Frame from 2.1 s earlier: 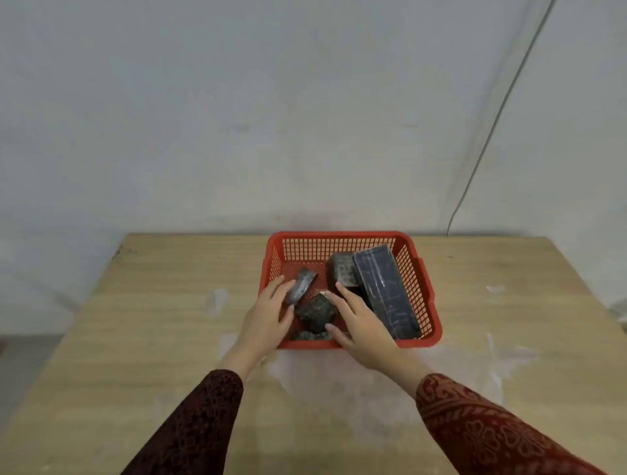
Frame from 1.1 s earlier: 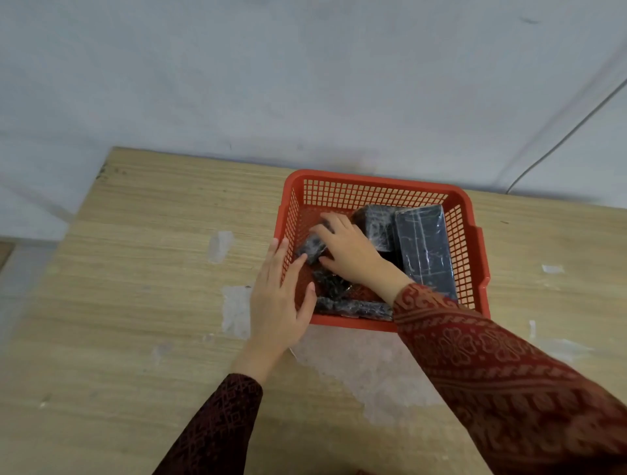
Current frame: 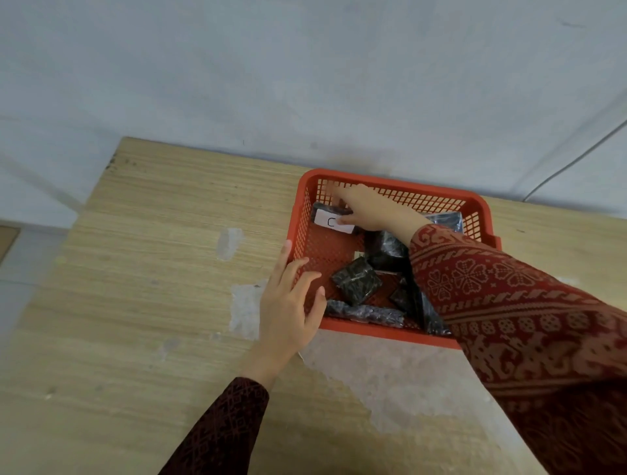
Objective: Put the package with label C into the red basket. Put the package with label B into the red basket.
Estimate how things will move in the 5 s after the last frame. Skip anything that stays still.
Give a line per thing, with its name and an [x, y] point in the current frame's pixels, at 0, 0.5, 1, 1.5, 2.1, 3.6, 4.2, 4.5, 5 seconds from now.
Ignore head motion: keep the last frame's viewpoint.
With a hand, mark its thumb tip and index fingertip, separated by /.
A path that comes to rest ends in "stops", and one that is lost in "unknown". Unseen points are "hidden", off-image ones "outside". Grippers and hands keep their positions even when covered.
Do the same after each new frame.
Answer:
small dark green package labeled C: [357, 280] [357, 280] [351, 282] [343, 256] [325, 245] [327, 238] stops
thin black package labeled B: [364, 313] [364, 313] [364, 313] [364, 313] [364, 313] [351, 276] [349, 307] stops
left hand: [320, 284]/[318, 277] [320, 282]/[319, 276] [320, 283]/[298, 243] [319, 285]/[309, 259] [316, 282]/[310, 266] [315, 282]/[308, 264] [315, 282]/[310, 268] [315, 281]/[312, 270] [409, 271]/[404, 255]
right hand: [339, 218]/[338, 206] [341, 229]/[333, 209] [369, 296]/[341, 265] [343, 255]/[344, 241] [335, 261]/[327, 237] [359, 295]/[368, 281] [361, 318]/[355, 301] [351, 313]/[348, 297] [455, 288]/[473, 265]

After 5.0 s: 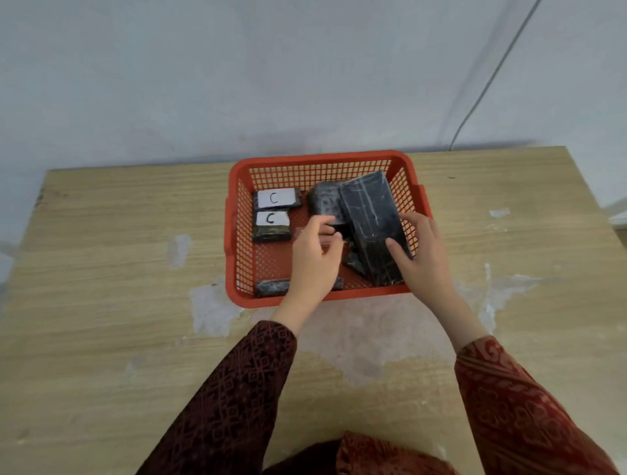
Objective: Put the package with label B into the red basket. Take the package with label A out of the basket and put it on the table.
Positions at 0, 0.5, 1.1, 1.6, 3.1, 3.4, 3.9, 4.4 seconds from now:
long black box package labeled A: [374, 227] [375, 215] [504, 308] [521, 319] [514, 314] stops
small narrow black package labeled A: hidden hidden [392, 249] [392, 249] [299, 241] [267, 249] [265, 249] [274, 250]
left hand: [341, 234]/[336, 221] [377, 224]/[356, 211] [514, 317]/[495, 289] [476, 303]/[476, 289] [258, 267]/[261, 263] [257, 268]/[259, 258] stops
right hand: [387, 240]/[399, 216] [388, 229]/[408, 195] [524, 312]/[525, 299] [512, 295]/[507, 274] [301, 248]/[298, 238] [274, 254]/[270, 239] [288, 251]/[286, 237] [352, 269]/[350, 248]

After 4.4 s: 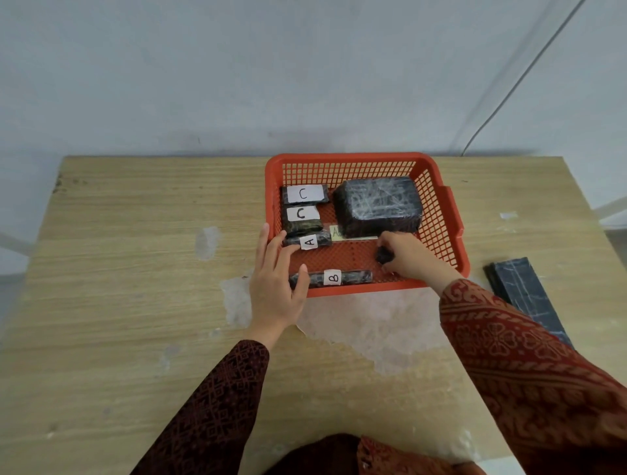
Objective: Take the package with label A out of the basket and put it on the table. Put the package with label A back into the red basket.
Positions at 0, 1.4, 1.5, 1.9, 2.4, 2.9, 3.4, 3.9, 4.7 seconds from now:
small black block package labeled A: [385, 255] [302, 262] stops
large rounded black package labeled A: [378, 205] [378, 205] [379, 205] [377, 204] [422, 189] [457, 262] [445, 218] [404, 222] [381, 194]
left hand: [302, 262]/[298, 250] [316, 249]/[304, 221] [338, 236]/[328, 209] [370, 236]/[346, 206] [420, 206]/[377, 178] [455, 264]/[447, 208] [456, 248]/[429, 224] [383, 214]/[354, 208] [380, 212]/[342, 190]
right hand: [381, 264]/[379, 244] [374, 226]/[374, 214] [399, 222]/[410, 201] [398, 233]/[415, 201] [470, 184]/[465, 151] [475, 229]/[457, 202] [480, 190]/[473, 177] [443, 223]/[451, 199] [406, 225]/[408, 192]

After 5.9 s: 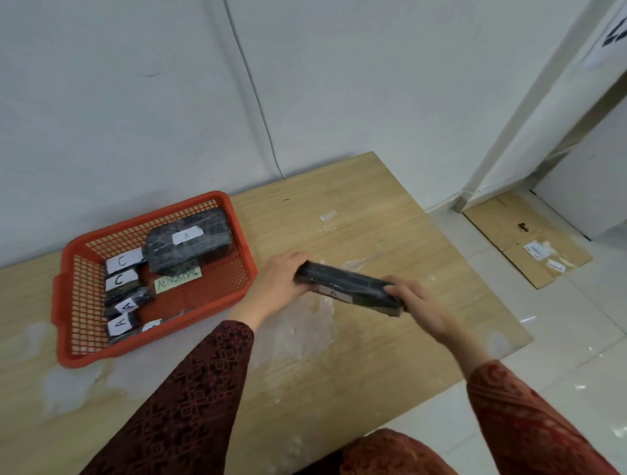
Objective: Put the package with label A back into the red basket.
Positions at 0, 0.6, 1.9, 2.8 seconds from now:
long black box package labeled A: [349, 288] [247, 271] [197, 280] [195, 279]
left hand: [318, 285]/[315, 270] [205, 270]/[187, 259] [171, 295]/[152, 285] [167, 295]/[148, 282]
right hand: [381, 287]/[372, 293] [281, 257]/[280, 250] [206, 290]/[225, 265] [193, 295]/[226, 290]

